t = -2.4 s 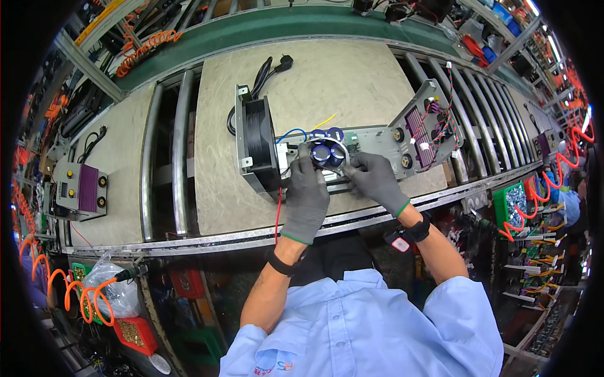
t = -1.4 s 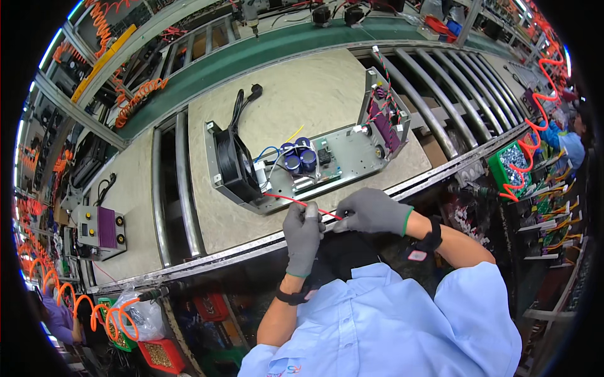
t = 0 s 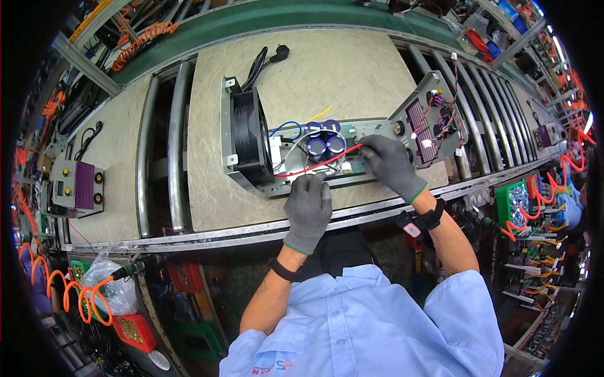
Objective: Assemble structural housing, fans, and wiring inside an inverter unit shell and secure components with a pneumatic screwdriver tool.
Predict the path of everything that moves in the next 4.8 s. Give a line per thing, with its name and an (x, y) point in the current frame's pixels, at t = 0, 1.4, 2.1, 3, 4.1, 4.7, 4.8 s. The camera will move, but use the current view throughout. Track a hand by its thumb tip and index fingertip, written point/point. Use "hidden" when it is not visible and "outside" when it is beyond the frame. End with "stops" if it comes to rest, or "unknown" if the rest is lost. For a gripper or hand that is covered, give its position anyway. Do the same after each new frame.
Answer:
red wire: (319, 165) (316, 171) (334, 163) stops
yellow wire: (322, 113) (322, 113) (312, 118) (294, 125) hidden hidden hidden
left hand: (324, 186)/(324, 174) (322, 188)/(318, 180) (310, 129)/(296, 110) (325, 174)/(294, 154) (281, 161)/(277, 136) (300, 190)/(291, 164) (306, 190)/(296, 163)
right hand: (365, 150)/(362, 142) (355, 155)/(357, 149) (323, 117)/(315, 109) (305, 117)/(302, 112) (439, 240)/(438, 234) (452, 241)/(455, 241) (451, 241)/(453, 243)

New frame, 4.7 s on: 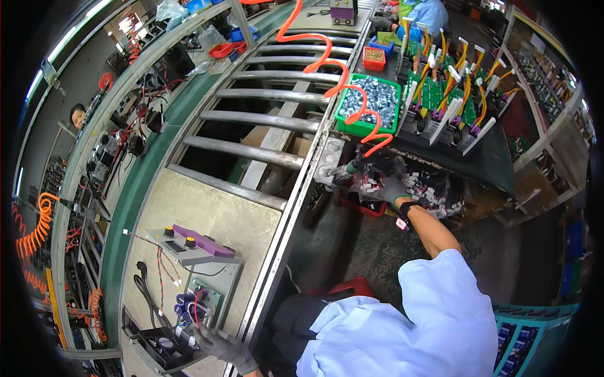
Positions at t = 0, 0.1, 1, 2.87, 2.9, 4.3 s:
black cable with white connectors: hidden (377, 187) (419, 169) (188, 233) (188, 232) (188, 225)
left hand: (215, 330)/(196, 324) (218, 326)/(197, 321) (232, 329)/(212, 321) (232, 328)/(218, 325) (233, 328)/(219, 325) (235, 326)/(223, 318)
right hand: (379, 189)/(383, 183) (381, 188)/(386, 184) (434, 125)/(430, 118) (196, 284)/(199, 279) (196, 285)/(200, 279) (200, 281)/(205, 280)

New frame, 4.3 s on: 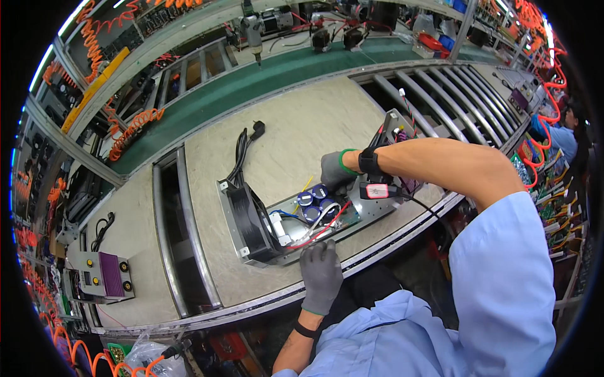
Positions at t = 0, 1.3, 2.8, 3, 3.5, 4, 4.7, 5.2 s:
green circuit board assembly with heatsinks: hidden hidden (557, 240) (557, 240) (552, 238) (565, 268) (496, 291) (470, 280)
black cable with white connectors: (376, 139) hidden hidden hidden hidden (347, 160) stops
left hand: (334, 256)/(332, 241) (333, 255)/(330, 242) (312, 226)/(282, 208) (322, 244)/(302, 227) (352, 262)/(349, 253) (416, 265)/(415, 257) (467, 302)/(449, 259) (462, 315)/(395, 257)
right hand: (331, 191)/(339, 194) (306, 185)/(301, 181) (514, 231)/(515, 226) (544, 253)/(546, 258) (562, 235)/(554, 238) (559, 257)/(545, 259) (551, 290)/(533, 305) (513, 272)/(496, 260)

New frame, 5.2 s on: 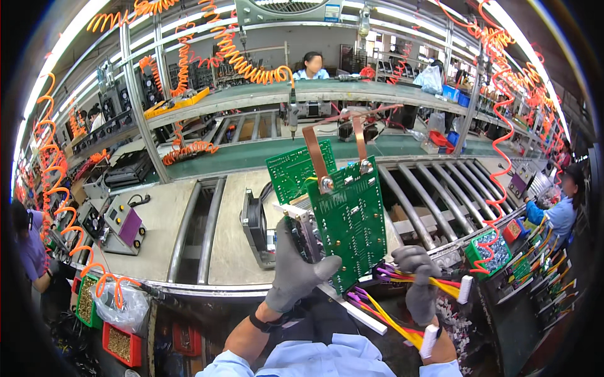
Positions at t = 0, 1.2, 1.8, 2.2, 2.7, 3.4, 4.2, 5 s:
green circuit board assembly with heatsinks: (335, 221) (349, 203) (336, 215) (307, 217) (253, 192) (291, 186) (311, 195) (323, 205)
twisted red and black panel wires: (355, 190) (355, 190) (355, 190) (355, 190) (355, 190) (369, 177) (378, 186) (388, 187)
left hand: (341, 259)/(303, 210) (268, 262)/(301, 248) (276, 245)/(305, 244) (245, 240)/(280, 229) (211, 238)/(231, 210) (246, 219)/(265, 204) (280, 214)/(285, 210) (298, 220)/(300, 222)
right hand: (414, 268)/(405, 265) (396, 246)/(381, 243) (369, 253)/(361, 248) (333, 253)/(331, 239) (373, 217)/(377, 180) (369, 172)/(362, 169) (378, 177)/(374, 174) (388, 178)/(384, 181)

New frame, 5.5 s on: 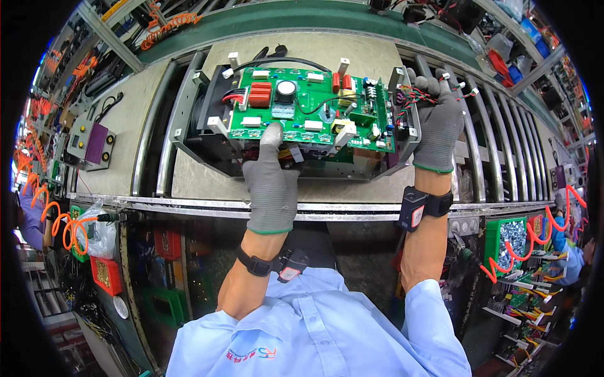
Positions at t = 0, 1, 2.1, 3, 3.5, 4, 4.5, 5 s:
green circuit board assembly with heatsinks: (310, 111) (313, 115) (292, 115) (308, 123) (246, 120) stops
twisted red and black panel wires: (427, 96) (408, 81) stops
left hand: (275, 128)/(273, 127) (311, 133)/(281, 137) (298, 196)/(284, 176) (272, 178)/(268, 181) (263, 175)/(257, 175) (232, 163)/(231, 153) (212, 166)/(209, 155) (209, 176)/(208, 172)
right hand: (438, 78)/(423, 80) (282, 140)/(271, 56) (300, 129)/(275, 58) (283, 143)/(270, 80) (230, 175)/(215, 120) (440, 287)/(441, 290) (517, 237)/(529, 227) (514, 232)/(524, 221)

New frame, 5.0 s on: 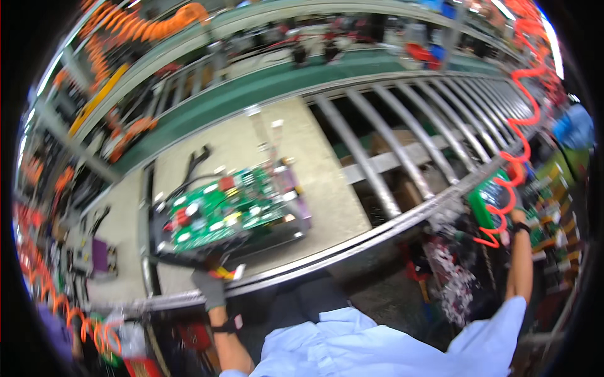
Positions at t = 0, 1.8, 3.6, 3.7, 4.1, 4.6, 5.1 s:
pneumatic screwdriver with orange coiled hose: hidden (159, 324) (246, 309) (246, 309) (233, 307) (220, 304) (222, 302)
small silver bolts: (505, 191) (330, 224) (326, 226) (326, 226) hidden hidden hidden
left hand: (211, 265)/(208, 262) (153, 317)/(153, 313) (271, 307)/(276, 300) (272, 308)/(277, 300) (276, 291)/(278, 283) (291, 273)/(288, 266) (291, 271)/(289, 263)
right hand: (500, 189)/(503, 173) (332, 224)/(328, 215) (301, 241)/(308, 244) (302, 240)/(311, 238) (306, 212)/(329, 185) (300, 208)/(318, 190) (298, 211)/(315, 191)

